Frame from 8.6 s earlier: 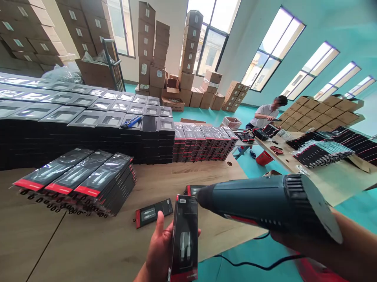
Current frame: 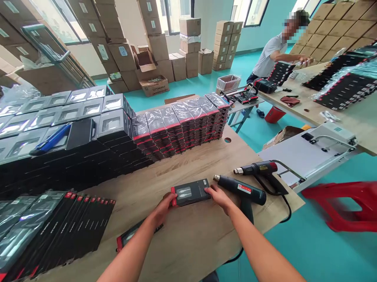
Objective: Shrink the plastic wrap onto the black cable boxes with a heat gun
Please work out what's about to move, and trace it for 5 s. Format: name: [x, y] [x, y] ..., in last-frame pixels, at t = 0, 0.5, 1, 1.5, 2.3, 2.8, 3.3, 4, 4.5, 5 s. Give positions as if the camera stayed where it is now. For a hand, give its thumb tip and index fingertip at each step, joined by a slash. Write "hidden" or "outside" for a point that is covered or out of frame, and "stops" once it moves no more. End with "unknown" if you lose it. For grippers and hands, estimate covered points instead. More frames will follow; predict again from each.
teal heat gun: [243, 192] [243, 192] [243, 192] [243, 192] [251, 195] [274, 246] [252, 281] [243, 268] [220, 250] [226, 231]
stack of black cable boxes: [191, 194] [200, 213] [202, 218] [195, 208] stops
left hand: [176, 192]/[181, 194] [188, 233]/[178, 198] [193, 235]/[181, 200] [192, 228]/[171, 202] [189, 229]/[173, 206] [190, 228]/[174, 206] [185, 231]/[175, 207] stops
right hand: [205, 186]/[207, 184] [210, 220]/[208, 200] [216, 221]/[213, 199] unknown

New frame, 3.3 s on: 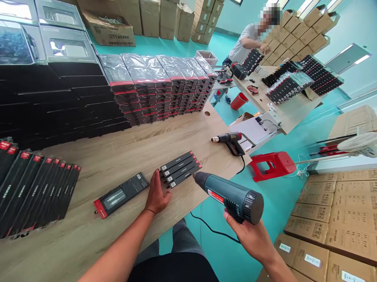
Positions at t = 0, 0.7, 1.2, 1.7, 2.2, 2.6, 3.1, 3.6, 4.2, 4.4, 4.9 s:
teal heat gun: [231, 197] [226, 192] [211, 185] [217, 171] [198, 174] [204, 184] [220, 183] [230, 177] [204, 155] [205, 157] [206, 159]
stack of black cable boxes: [180, 170] [180, 170] [179, 170] [179, 171] [176, 167] [178, 169] [178, 170] [179, 169] [178, 184] [166, 223] [125, 163]
left hand: [167, 190]/[158, 171] [167, 190]/[157, 171] [167, 190]/[156, 172] [168, 190]/[156, 172] [167, 191]/[158, 172] [169, 191]/[158, 172] [167, 190]/[157, 171] [173, 182]/[160, 162] [171, 201]/[166, 169] [164, 245]/[157, 207] [124, 161]/[125, 159]
right hand: [225, 212]/[225, 206] [216, 207]/[215, 203] [210, 201]/[215, 203] [207, 189]/[211, 195] [196, 190]/[198, 189] [203, 202]/[210, 207] [215, 200]/[218, 201] [229, 190]/[225, 188] [206, 158]/[203, 160] [205, 162]/[203, 164] [205, 165]/[203, 166]

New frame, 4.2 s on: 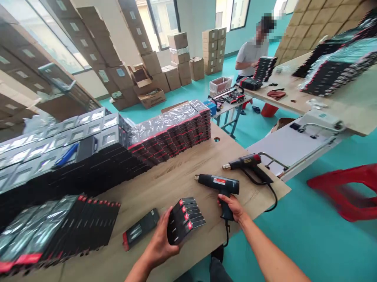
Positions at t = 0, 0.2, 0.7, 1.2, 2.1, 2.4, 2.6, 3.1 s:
teal heat gun: [220, 185] [224, 186] [226, 188] [230, 188] [213, 191] stops
stack of black cable boxes: [184, 221] [167, 264] [144, 199] [142, 196] stops
black cable box with red end: [141, 229] [141, 229] [141, 229] [148, 223] [187, 258] [189, 269] [189, 273] [176, 203]
left hand: [179, 239]/[175, 204] outside/[167, 243] [143, 198]/[147, 195] [146, 219]/[145, 217] [174, 235]/[176, 230] [177, 237]/[182, 235] [179, 229]/[182, 226] [164, 191]/[164, 186]
right hand: [220, 189]/[219, 190] [221, 194]/[220, 195] [222, 196]/[221, 198] [227, 200]/[230, 201] [187, 247]/[189, 231] [192, 249]/[194, 236] [191, 239]/[193, 229] [195, 232]/[197, 214]

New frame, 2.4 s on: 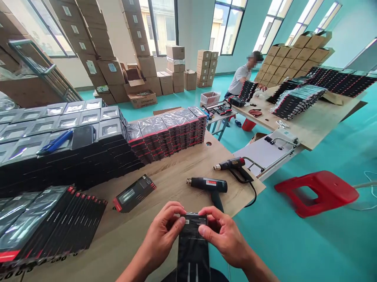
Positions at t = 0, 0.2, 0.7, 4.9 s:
black cable box with red end: [193, 249] [193, 253] [176, 196] [169, 197]
left hand: [186, 218]/[186, 220] [186, 212]/[186, 213] [164, 185]/[164, 180] [171, 203]/[160, 189]
right hand: [199, 228]/[197, 220] [197, 220]/[196, 214] [198, 216]/[197, 204] unknown

